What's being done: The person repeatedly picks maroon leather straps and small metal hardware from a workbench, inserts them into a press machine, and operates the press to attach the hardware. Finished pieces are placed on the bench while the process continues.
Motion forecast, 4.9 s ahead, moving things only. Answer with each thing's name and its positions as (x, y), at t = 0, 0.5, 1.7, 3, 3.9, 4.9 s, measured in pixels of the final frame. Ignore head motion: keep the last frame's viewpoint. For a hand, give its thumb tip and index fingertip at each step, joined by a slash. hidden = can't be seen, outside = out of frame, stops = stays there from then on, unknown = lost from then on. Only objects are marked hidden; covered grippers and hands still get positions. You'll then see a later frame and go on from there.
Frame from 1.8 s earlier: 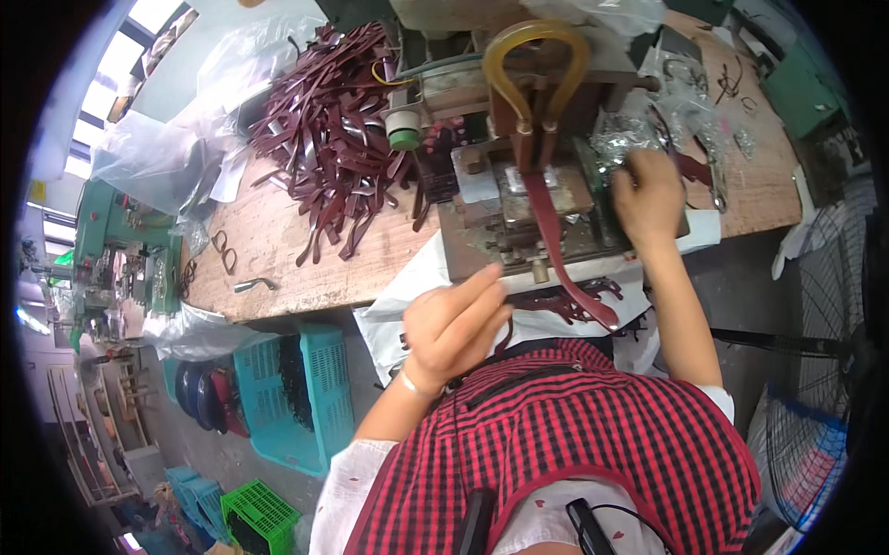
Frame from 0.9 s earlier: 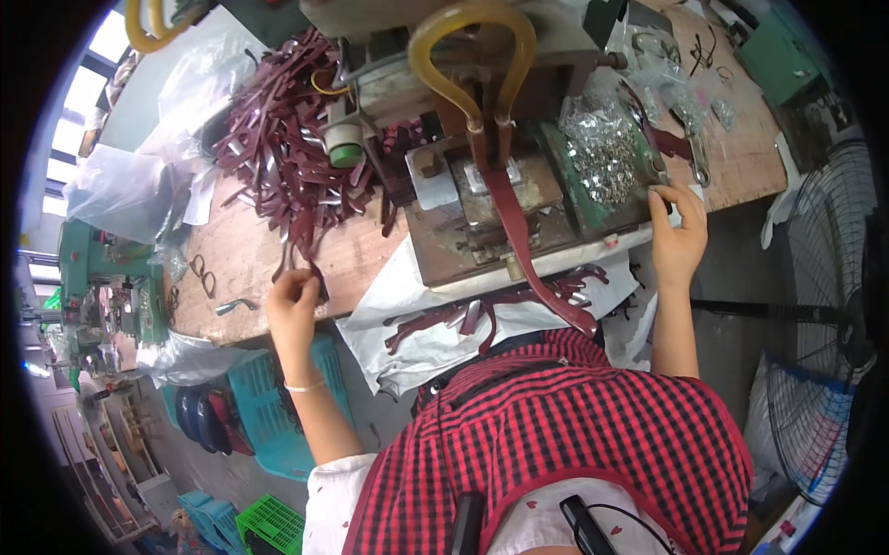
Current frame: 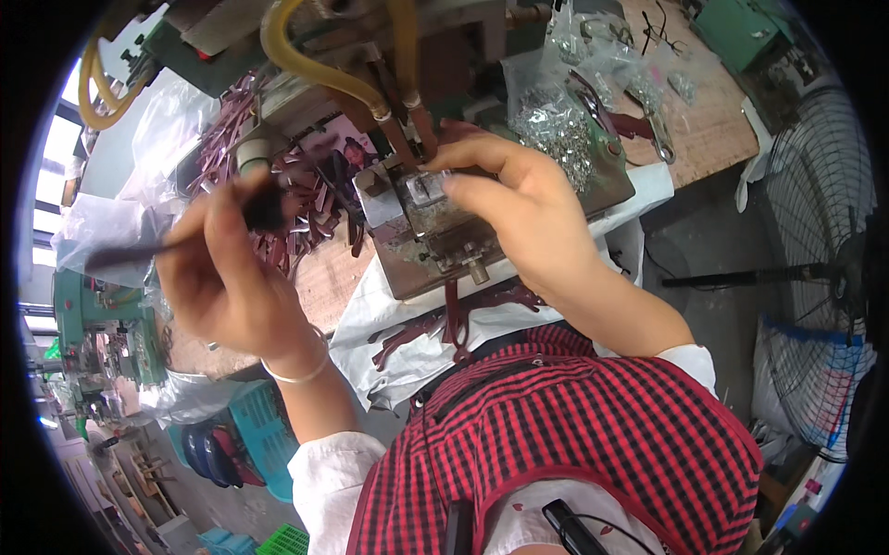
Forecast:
maroon strap: (187, 239) (484, 281) (500, 259) hidden hidden hidden
maroon strap: hidden hidden (291, 249) (473, 267) stops
left hand: (220, 207)/(228, 187) (469, 264)/(469, 258) (280, 255)/(282, 244) (487, 268)/(475, 262) (412, 302)/(400, 296) (257, 259)/(255, 248)
right hand: (441, 185)/(429, 171) (562, 160)/(569, 149) (580, 162)/(578, 151) (575, 195)/(585, 177) (557, 161)/(564, 151) (581, 178)/(578, 165)

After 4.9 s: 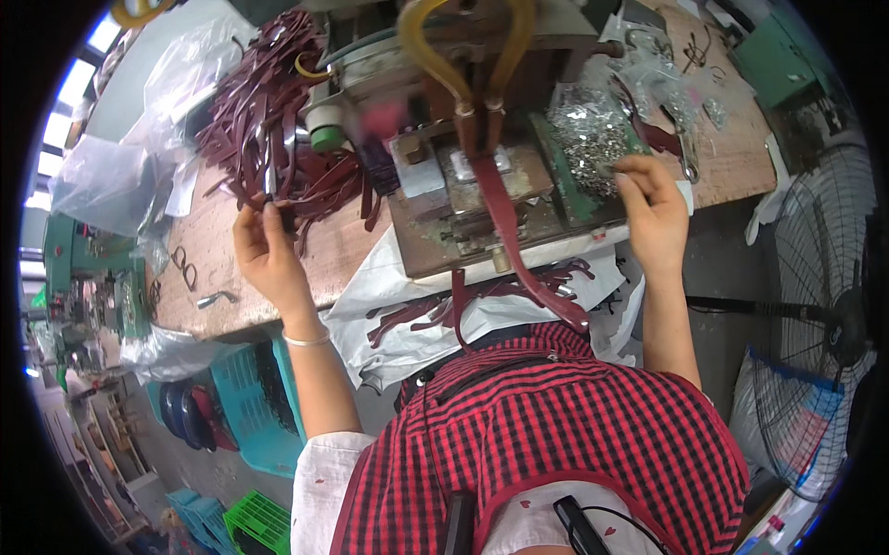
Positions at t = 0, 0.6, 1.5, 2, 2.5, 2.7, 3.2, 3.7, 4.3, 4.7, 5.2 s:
maroon strap: (269, 187) (250, 124) (511, 246) (516, 248) (516, 248) (516, 248) (516, 248) hidden hidden hidden hidden
maroon strap: hidden hidden hidden hidden (245, 146) (297, 178) (306, 194) (244, 235) (512, 252) stops
left hand: (265, 209)/(265, 197) (259, 117)/(278, 108) (531, 255)/(519, 242) (429, 254)/(436, 252) (248, 154)/(248, 150) (274, 156)/(276, 138) (312, 189)/(318, 182) (231, 227)/(253, 214) (521, 236)/(508, 236) (416, 298)/(416, 289) (270, 203)/(254, 199)
right hand: (619, 178)/(619, 165) (487, 142)/(492, 83) (581, 152)/(595, 142) (608, 146)/(611, 138) (633, 136)/(632, 125) (597, 123)/(596, 112) (583, 173)/(581, 147) (484, 147)/(497, 99) (580, 156)/(586, 145) (636, 144)/(632, 140) (574, 157)/(574, 144)

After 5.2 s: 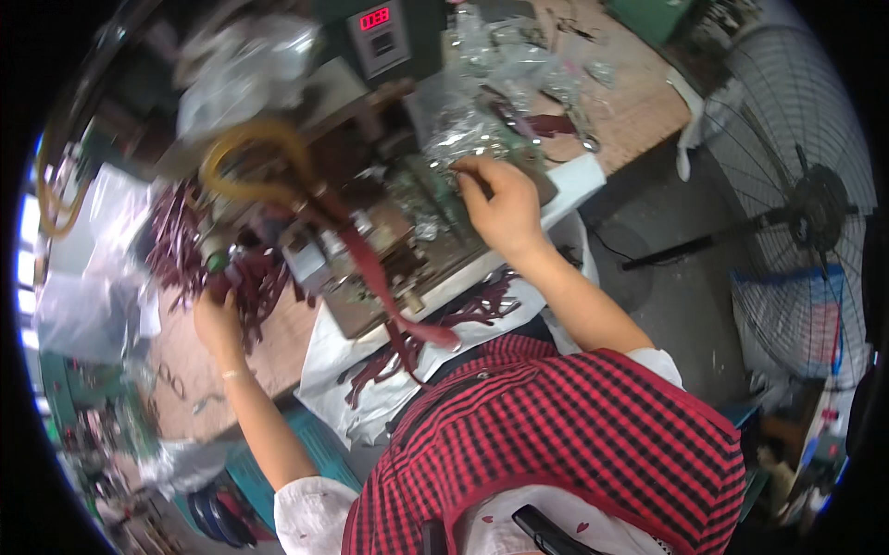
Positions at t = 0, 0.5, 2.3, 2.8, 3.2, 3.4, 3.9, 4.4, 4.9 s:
maroon strap: hidden (206, 289) (386, 298) (386, 298) (386, 298) (386, 298) (386, 298) hidden hidden
maroon strap: hidden hidden hidden (209, 319) (225, 307) (257, 308) (257, 322) (388, 292) (329, 305)
left hand: (228, 294)/(214, 293) (219, 293)/(221, 290) (237, 354)/(234, 349) (217, 324)/(213, 320) (224, 311)/(221, 301) (241, 301)/(257, 300) (277, 329)/(269, 315) (408, 275)/(403, 275) (194, 336)/(181, 314)
right hand: (465, 178)/(462, 166) (455, 188)/(449, 172) (520, 146)/(510, 142) (531, 179)/(526, 167) (462, 195)/(451, 180) (368, 203)/(369, 168) (354, 242)/(359, 163) (482, 173)/(484, 161) (423, 167)/(425, 151)

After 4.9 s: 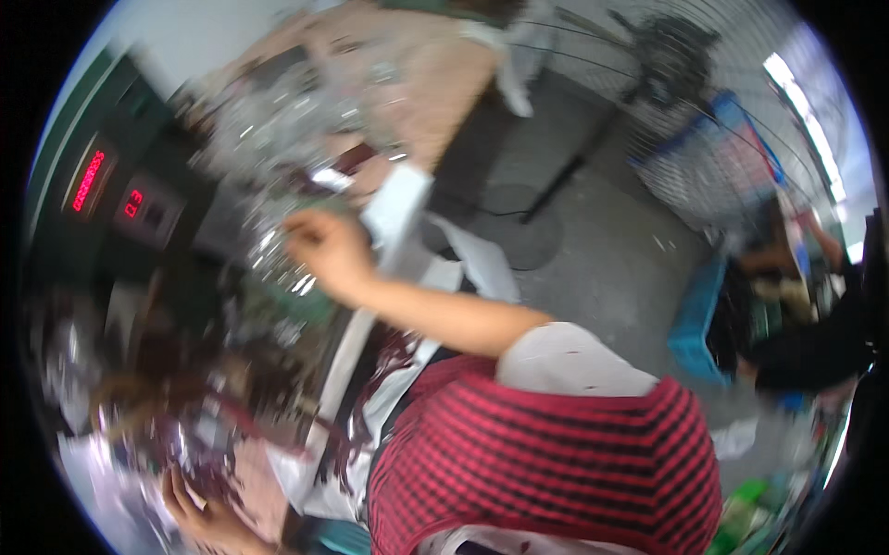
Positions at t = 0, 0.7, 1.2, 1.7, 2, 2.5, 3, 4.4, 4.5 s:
maroon strap: hidden (155, 402) (181, 414) (260, 421) (263, 409) (267, 412) (267, 412) hidden hidden
left hand: (191, 478)/(171, 466) (168, 399)/(166, 397) (181, 414)/(185, 409) (281, 398)/(261, 399) (272, 380)/(261, 385) (226, 442)/(213, 441) (203, 430)/(196, 439) (149, 462)/(141, 448) (137, 477)/(132, 463)
right hand: (291, 246)/(287, 230) (341, 243)/(335, 234) (224, 331)/(213, 292) (238, 361)/(201, 305) (313, 215)/(312, 197) (254, 216)/(277, 209) (245, 219)/(264, 212) (228, 313)/(218, 302) (221, 334)/(209, 325)

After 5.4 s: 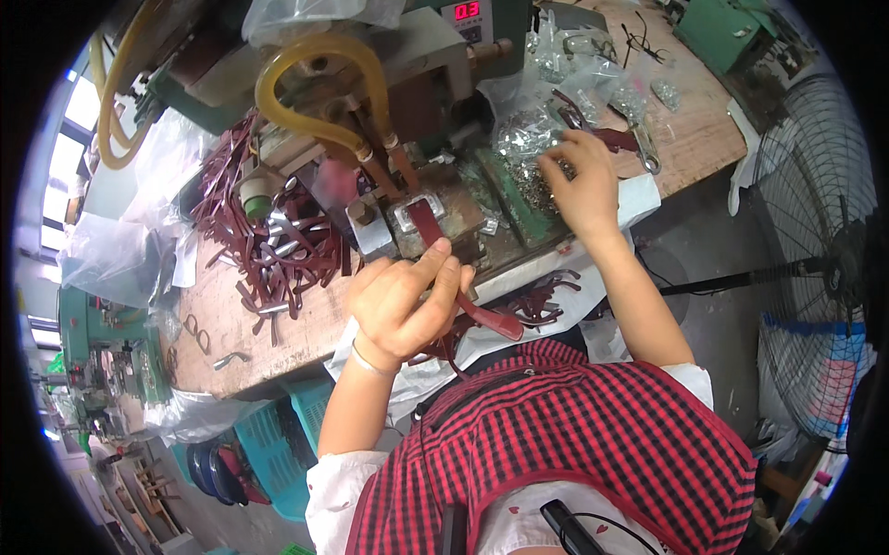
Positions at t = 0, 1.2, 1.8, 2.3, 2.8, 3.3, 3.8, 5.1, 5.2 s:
maroon strap: hidden hidden (288, 270) (423, 308) (467, 276) (465, 284) (465, 284) hidden hidden
maroon strap: hidden hidden hidden hidden hidden hidden (287, 244) (458, 285) (454, 284)
left hand: (457, 264)/(456, 264) (286, 271)/(290, 254) (281, 268)/(284, 262) (435, 306)/(423, 294) (473, 277)/(466, 271) (300, 236)/(276, 248) (280, 255)/(274, 241) (467, 274)/(462, 268) (466, 272)/(459, 269)
right hand: (546, 162)/(555, 153) (516, 161)/(514, 152) (441, 194)/(441, 166) (439, 232)/(431, 174) (541, 171)/(545, 163) (550, 145)/(553, 132) (563, 181)/(561, 171) (536, 185)/(540, 166) (537, 185)/(542, 174)

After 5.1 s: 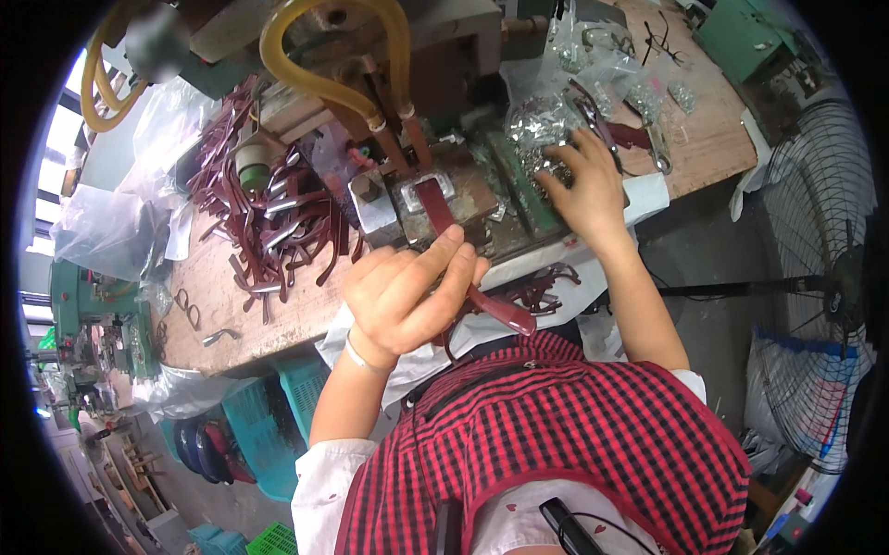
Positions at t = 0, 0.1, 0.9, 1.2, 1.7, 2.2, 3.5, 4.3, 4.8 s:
maroon strap: hidden hidden hidden (254, 254) (272, 236) (456, 283) (463, 265) (463, 265) hidden
maroon strap: hidden hidden hidden hidden hidden hidden (240, 202) (259, 244) (465, 273)
left hand: (474, 259)/(470, 252) (472, 257)/(467, 253) (287, 232)/(279, 224) (262, 266)/(252, 269) (289, 241)/(289, 238) (467, 273)/(464, 263) (244, 228)/(241, 214) (258, 241)/(262, 235) (476, 266)/(473, 264)
right hand: (547, 171)/(552, 152) (548, 171)/(553, 160) (531, 146)/(532, 137) (623, 194)/(624, 183) (447, 178)/(454, 143) (489, 181)/(476, 148) (619, 183)/(618, 170) (433, 178)/(440, 133) (553, 170)/(558, 152)

